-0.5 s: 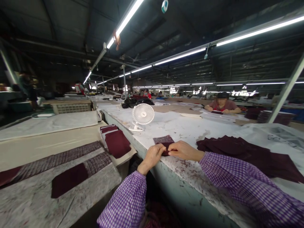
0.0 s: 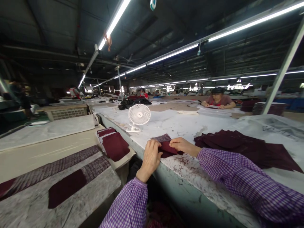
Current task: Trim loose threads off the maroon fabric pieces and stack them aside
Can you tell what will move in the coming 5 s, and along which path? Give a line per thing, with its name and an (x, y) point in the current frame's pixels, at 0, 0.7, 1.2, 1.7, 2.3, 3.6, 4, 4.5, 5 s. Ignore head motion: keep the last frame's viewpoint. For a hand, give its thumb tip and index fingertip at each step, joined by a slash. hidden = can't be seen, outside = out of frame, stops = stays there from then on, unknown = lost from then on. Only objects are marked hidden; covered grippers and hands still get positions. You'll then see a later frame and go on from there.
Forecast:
maroon fabric piece: (169, 148) (186, 126) (168, 157) (176, 165) (175, 157) (175, 161) stops
left hand: (160, 153)/(162, 147) (166, 146)/(165, 145) (163, 149)/(158, 139) (168, 143)/(165, 139) (172, 142)/(170, 140) (171, 147)/(174, 145) (173, 147)/(176, 148) (173, 147)/(177, 148) (171, 148)/(174, 147)
right hand: (170, 146)/(172, 148) (187, 123)/(187, 127) (172, 146)/(168, 137) (178, 151)/(171, 135) (179, 147)/(175, 135) (183, 148)/(179, 147) (183, 149)/(178, 149) (183, 147)/(176, 144) (181, 147)/(175, 146)

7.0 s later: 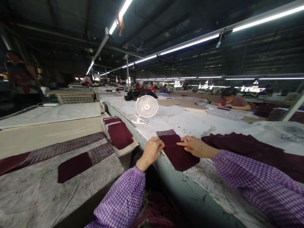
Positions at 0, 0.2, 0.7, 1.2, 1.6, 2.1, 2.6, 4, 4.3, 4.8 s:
maroon fabric piece: (181, 157) (182, 156) (179, 160) (179, 160) (182, 156) (200, 137) (224, 144) hidden hidden hidden
maroon fabric piece: (170, 139) (170, 139) (170, 139) (170, 139) (170, 139) (170, 139) (170, 139) (138, 124) (161, 124) (192, 155)
left hand: (162, 145)/(165, 148) (163, 145)/(165, 149) (163, 146)/(165, 149) (160, 144)/(165, 143) (161, 143)/(165, 142) (163, 145)/(167, 145) (174, 151)/(174, 153) (134, 121)/(136, 123) (153, 117)/(153, 120) (183, 156)/(180, 157)
right hand: (186, 147)/(178, 144) (189, 138)/(184, 135) (174, 148)/(165, 149) (174, 150)/(162, 150) (176, 147)/(172, 141) (203, 129)/(203, 131) (221, 130)/(219, 128) (181, 144)/(181, 144) (178, 142)/(175, 156) (182, 150)/(178, 144)

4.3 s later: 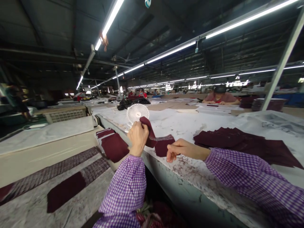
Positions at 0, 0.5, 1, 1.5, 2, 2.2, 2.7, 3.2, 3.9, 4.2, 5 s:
maroon fabric piece: (149, 131) (178, 158) (175, 163) (177, 164) (177, 163) (178, 164) (175, 162) stops
left hand: (142, 125)/(143, 128) (174, 159)/(172, 161) (173, 146)/(176, 146) (174, 148)/(177, 148) (175, 147)/(177, 150) (175, 147)/(177, 149) (165, 149)/(168, 151) (164, 150)/(167, 152) (155, 151)/(158, 151) (155, 152)/(158, 153) (160, 154)/(157, 152)
right hand: (167, 146)/(167, 160) (173, 153)/(169, 148) (180, 151)/(176, 141) (182, 152)/(179, 150) (182, 151)/(177, 146) (181, 152)/(176, 146) unknown

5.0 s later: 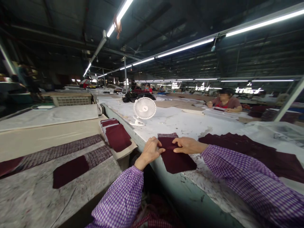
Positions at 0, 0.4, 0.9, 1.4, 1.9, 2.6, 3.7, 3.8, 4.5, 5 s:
maroon fabric piece: (177, 159) (177, 155) (180, 149) (223, 143) hidden hidden hidden hidden hidden hidden
maroon fabric piece: (168, 141) (168, 141) (168, 141) (168, 141) (168, 141) (176, 147) (181, 142) (180, 144) (174, 160) (181, 163)
left hand: (164, 150)/(162, 148) (163, 146)/(162, 148) (155, 139)/(159, 145) (168, 150)/(169, 152) (159, 143)/(160, 146) (174, 154)/(175, 152) (171, 151)/(171, 151) (171, 150)/(171, 151) (169, 149)/(166, 141) (169, 144)/(166, 138)
right hand: (175, 151)/(172, 143) (180, 146)/(180, 146) (185, 134)/(194, 138) (226, 129)/(224, 125) (173, 150)/(171, 151) (179, 149)/(179, 151) (178, 135)/(183, 138) unknown

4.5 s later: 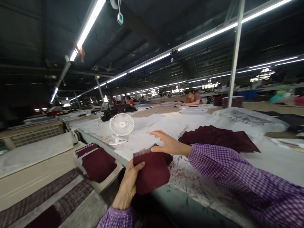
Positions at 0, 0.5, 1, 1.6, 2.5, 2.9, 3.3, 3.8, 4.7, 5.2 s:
maroon fabric piece: (151, 172) (159, 172) (163, 170) (164, 169) (164, 168) (164, 169) (164, 169) (164, 168) (161, 169) (160, 169)
left hand: (147, 162)/(145, 153) (146, 156)/(144, 150) (160, 151)/(161, 150) (158, 154)/(162, 151) (157, 154)/(163, 152) (158, 154)/(164, 152) (158, 154)/(164, 153) (157, 154)/(164, 152) (151, 157)/(156, 158) (148, 159)/(150, 160)
right hand: (152, 152)/(148, 139) (163, 158)/(154, 146) (165, 156)/(155, 144) (170, 154)/(167, 154) (170, 150)/(167, 151) (170, 150)/(165, 151) (173, 152)/(164, 152) (170, 152)/(162, 152) (167, 154)/(161, 156) (163, 155)/(152, 158)

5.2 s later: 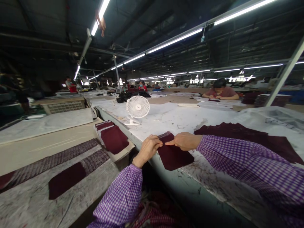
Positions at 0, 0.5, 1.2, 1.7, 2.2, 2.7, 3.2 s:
maroon fabric piece: (175, 156) (175, 157) (174, 155) (174, 150) (218, 134) hidden hidden
left hand: (162, 144)/(164, 146) (156, 143)/(159, 143) (155, 143)/(159, 142) (157, 145)/(161, 145) (158, 145)/(159, 146) (158, 144)/(158, 145) (156, 143)/(157, 142)
right hand: (178, 144)/(166, 144) (176, 144)/(161, 146) (174, 144)/(161, 141) (178, 140)/(179, 140) unknown

